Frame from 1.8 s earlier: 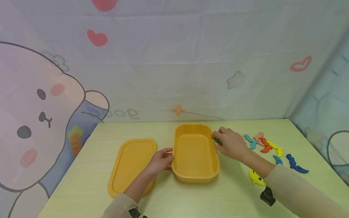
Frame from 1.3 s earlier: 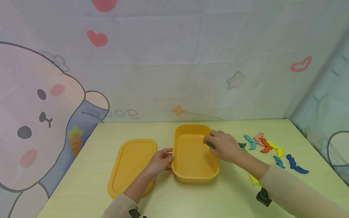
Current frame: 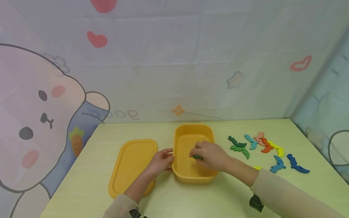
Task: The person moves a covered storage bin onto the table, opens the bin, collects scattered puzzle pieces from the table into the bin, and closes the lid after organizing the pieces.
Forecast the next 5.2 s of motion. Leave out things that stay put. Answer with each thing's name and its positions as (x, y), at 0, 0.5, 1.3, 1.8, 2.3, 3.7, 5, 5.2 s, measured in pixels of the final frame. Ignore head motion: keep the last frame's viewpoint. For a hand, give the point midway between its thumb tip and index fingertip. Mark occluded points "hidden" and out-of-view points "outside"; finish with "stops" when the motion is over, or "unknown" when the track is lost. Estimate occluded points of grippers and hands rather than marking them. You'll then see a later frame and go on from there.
olive green dinosaur puzzle piece: (198, 157) (197, 161) (204, 172) stops
right hand: (192, 156) (190, 158) (190, 158) (193, 152) (200, 143) (221, 140) (228, 148) (228, 148)

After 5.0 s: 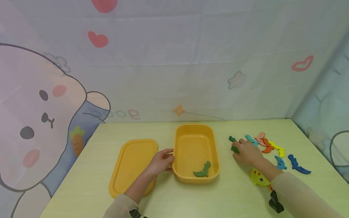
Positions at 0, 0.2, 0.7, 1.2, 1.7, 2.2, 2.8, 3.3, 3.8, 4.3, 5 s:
light green dinosaur puzzle piece: (236, 150) (236, 150) (235, 151) (234, 151) (233, 150) (231, 145) (226, 140) (219, 137) (211, 137) (202, 141) (192, 147)
right hand: (229, 148) (229, 148) (228, 149) (228, 149) (227, 148) (227, 143) (223, 139) (215, 136) (207, 137) (199, 140) (189, 146)

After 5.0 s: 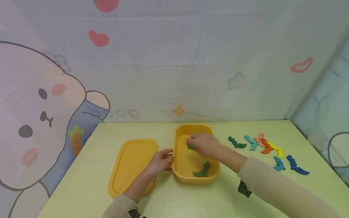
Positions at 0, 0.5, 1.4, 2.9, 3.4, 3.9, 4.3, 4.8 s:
light green dinosaur puzzle piece: (191, 147) (188, 152) (190, 163) stops
right hand: (189, 146) (185, 150) (181, 152) (196, 140) (206, 138) (215, 143) (220, 151) (222, 163)

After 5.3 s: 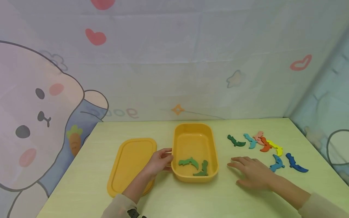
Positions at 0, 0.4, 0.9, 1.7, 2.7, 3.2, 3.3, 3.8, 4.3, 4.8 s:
yellow chick toy: (258, 177) (258, 177) (258, 177) (254, 176) (253, 175) (252, 172) (251, 171) (247, 163) (240, 155) (233, 146)
right hand: (227, 168) (232, 172) (238, 173) (242, 173) (241, 172) (241, 168) (240, 167) (235, 160) (230, 152) (225, 145)

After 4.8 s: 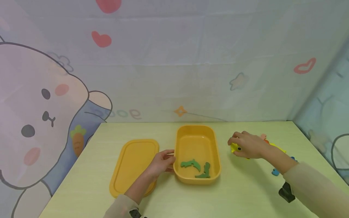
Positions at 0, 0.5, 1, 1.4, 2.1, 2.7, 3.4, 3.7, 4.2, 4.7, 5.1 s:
yellow chick toy: (237, 148) (228, 143) (219, 140) (212, 139) (202, 144) (197, 147) (198, 153) stops
right hand: (227, 147) (219, 142) (211, 140) (204, 140) (195, 144) (191, 146) (190, 141) (195, 136) (208, 128) (218, 131) (223, 134)

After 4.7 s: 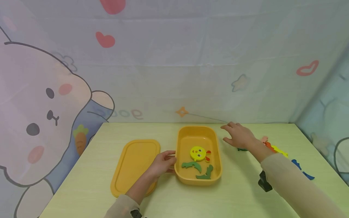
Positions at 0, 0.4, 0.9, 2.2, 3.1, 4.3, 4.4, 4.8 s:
dark green dinosaur puzzle piece: (242, 149) (242, 149) (242, 149) (236, 144) (236, 144) (231, 135) (229, 133) (222, 130)
right hand: (218, 132) (224, 135) (228, 139) (230, 143) (231, 144) (225, 135) (224, 134) (218, 131)

